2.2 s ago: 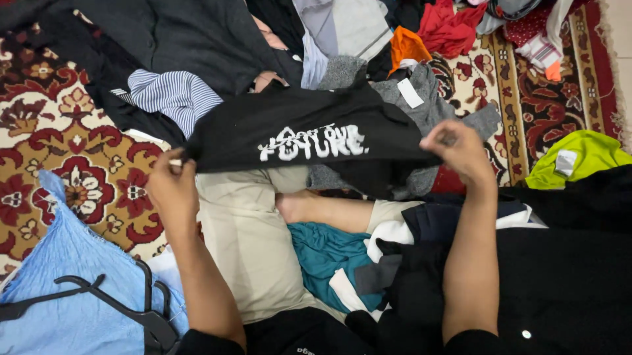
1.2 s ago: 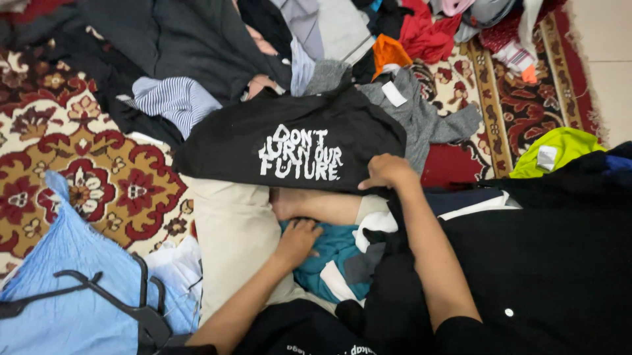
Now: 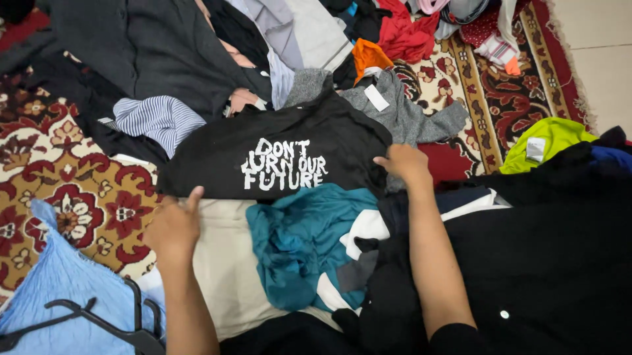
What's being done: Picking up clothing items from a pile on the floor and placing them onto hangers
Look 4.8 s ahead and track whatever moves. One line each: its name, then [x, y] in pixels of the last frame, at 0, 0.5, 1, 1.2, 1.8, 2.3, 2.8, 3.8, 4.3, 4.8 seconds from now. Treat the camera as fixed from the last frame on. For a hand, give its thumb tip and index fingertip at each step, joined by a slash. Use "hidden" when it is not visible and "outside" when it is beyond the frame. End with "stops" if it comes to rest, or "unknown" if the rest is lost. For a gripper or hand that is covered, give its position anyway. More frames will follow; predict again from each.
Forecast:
black T-shirt with white slogan: [280, 156] [276, 147] [274, 162] [273, 163] [284, 146] [306, 193] [303, 116] [288, 159] [288, 165] [316, 199]
left hand: [199, 189]/[176, 209] [148, 175]/[157, 177] [153, 192]/[152, 195] [162, 177]/[160, 171] [152, 177]/[165, 191] [183, 208]/[169, 171] [135, 162]/[97, 131] [177, 185]/[168, 180] [173, 193]/[177, 197] [141, 185]/[114, 157]
right hand: [375, 160]/[390, 158] [399, 114]/[397, 120] [362, 169]/[386, 161] [363, 164]/[373, 165] [412, 119]/[435, 73] [409, 157]/[405, 134] [491, 101]/[497, 79] [379, 143]/[385, 146] [393, 161]/[395, 161] [478, 158]/[490, 121]

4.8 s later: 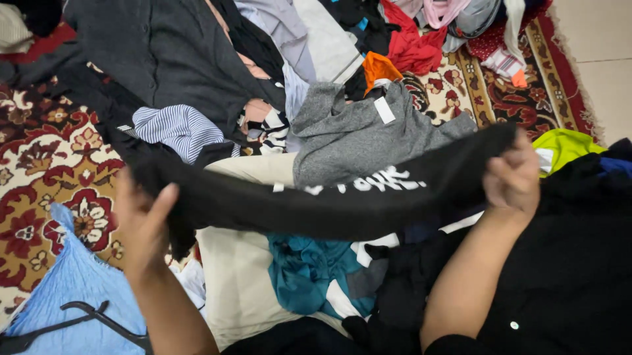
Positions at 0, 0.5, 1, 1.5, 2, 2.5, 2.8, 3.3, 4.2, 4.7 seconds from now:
black T-shirt with white slogan: [336, 202] [301, 105] [290, 167] [293, 206] stops
blue and yellow striped sheet: [69, 296] [69, 296] [69, 296] [69, 296] [69, 296] [69, 296] [69, 296] [69, 296] outside outside
left hand: [172, 185]/[147, 159] [109, 126]/[76, 104] [171, 199]/[170, 182] [174, 243]/[157, 230] [237, 184]/[214, 166] [171, 221]/[140, 220] [78, 322]/[39, 349] outside outside outside
right hand: [493, 164]/[503, 128] [472, 120]/[488, 105] [392, 169]/[389, 168] [411, 190]/[411, 173] [335, 188]/[332, 154] [340, 184]/[337, 151] [339, 186]/[333, 155] [164, 291]/[151, 297] outside outside

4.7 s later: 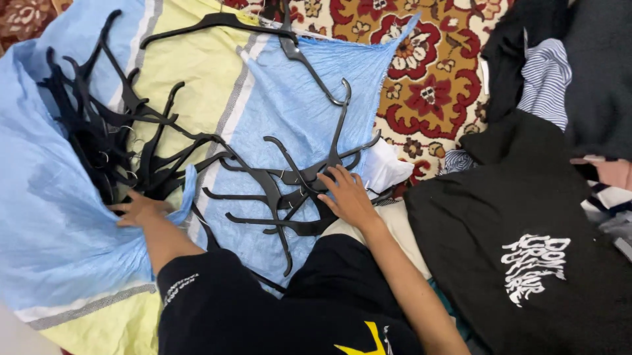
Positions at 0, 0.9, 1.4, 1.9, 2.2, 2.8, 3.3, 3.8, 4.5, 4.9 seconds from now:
black plastic hanger: hidden [212, 148] [296, 132] [364, 113] [422, 80] [414, 102] [418, 93] [415, 91] [408, 73] [425, 69]
black plastic hanger: hidden [214, 135] [293, 110] [316, 115] [338, 82] [367, 67] [365, 67] [366, 61] [363, 70] [358, 79]
black plastic hanger: hidden hidden hidden [323, 140] [371, 107] [391, 82] [389, 80] [386, 71] [382, 71] [373, 89]
blue and yellow striped sheet: [118, 212] [479, 149] stops
left hand: [174, 211]/[127, 191] [227, 164]/[205, 165] [291, 133]/[284, 143] [366, 113]/[370, 121] [439, 96]/[445, 89] [381, 111]/[373, 110] [393, 118]/[385, 103] [389, 122]/[385, 101] [386, 121]/[379, 105] [410, 103]/[426, 108]
right hand: [319, 195]/[319, 175] [322, 194]/[330, 172] [357, 170]/[366, 164] [367, 167]/[365, 152] [398, 155]/[431, 139] [397, 159]/[397, 152] [380, 160]/[385, 151] [376, 163]/[381, 151] [373, 159]/[386, 134] [385, 164]/[399, 143]

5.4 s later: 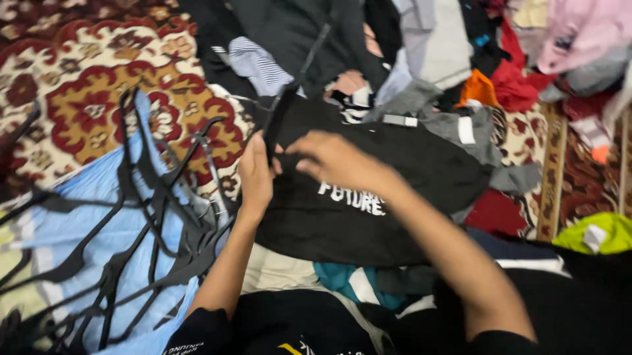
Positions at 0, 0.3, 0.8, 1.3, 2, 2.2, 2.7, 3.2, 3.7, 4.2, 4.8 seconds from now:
black T-shirt with white slogan: [355, 184] [355, 184] [355, 184] [342, 186] [357, 180] [362, 178] [364, 177] [367, 180] [360, 185] stops
black plastic hanger: [281, 104] [381, 116] [441, 144] [470, 131] [471, 119] [471, 117] [442, 119] [415, 128] [390, 130] [341, 119] [341, 124]
left hand: [254, 143]/[270, 138] [336, 136]/[349, 139] [376, 132]/[374, 140] [325, 99]/[322, 101] [353, 77]/[356, 80] [356, 71]/[360, 73] [390, 99]/[391, 100] [415, 135]/[415, 110] [381, 130]/[379, 114] [354, 125]/[349, 111] [358, 129]/[349, 118]
right hand: [297, 165]/[290, 153] [436, 133]/[432, 106] [437, 157]/[448, 148] [474, 145]/[490, 146] [475, 138]/[490, 135] [480, 138]/[498, 134] [448, 139]/[463, 133] [415, 143]/[427, 135] [396, 153]/[398, 146] [415, 168]/[431, 150] [445, 147]/[446, 146]

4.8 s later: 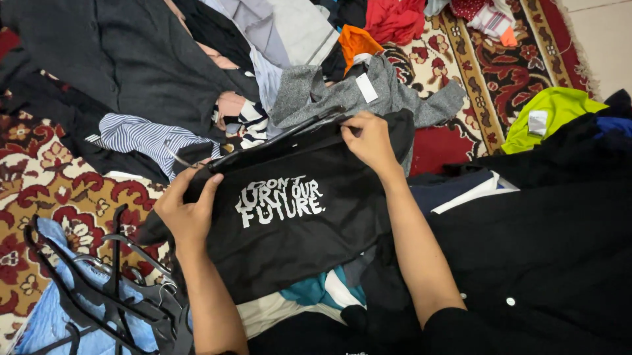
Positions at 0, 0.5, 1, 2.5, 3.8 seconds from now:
black plastic hanger: [202, 177] [212, 170] [241, 164] [277, 160] [299, 153]
left hand: [225, 171]/[207, 167] [230, 172]/[216, 161] [247, 169]/[234, 160] [234, 178]/[228, 176] [268, 172]/[255, 167]
right hand: [340, 128]/[340, 126] [351, 125]/[350, 118] [338, 134]/[335, 118] [311, 150]/[311, 146] [305, 156]/[320, 157]

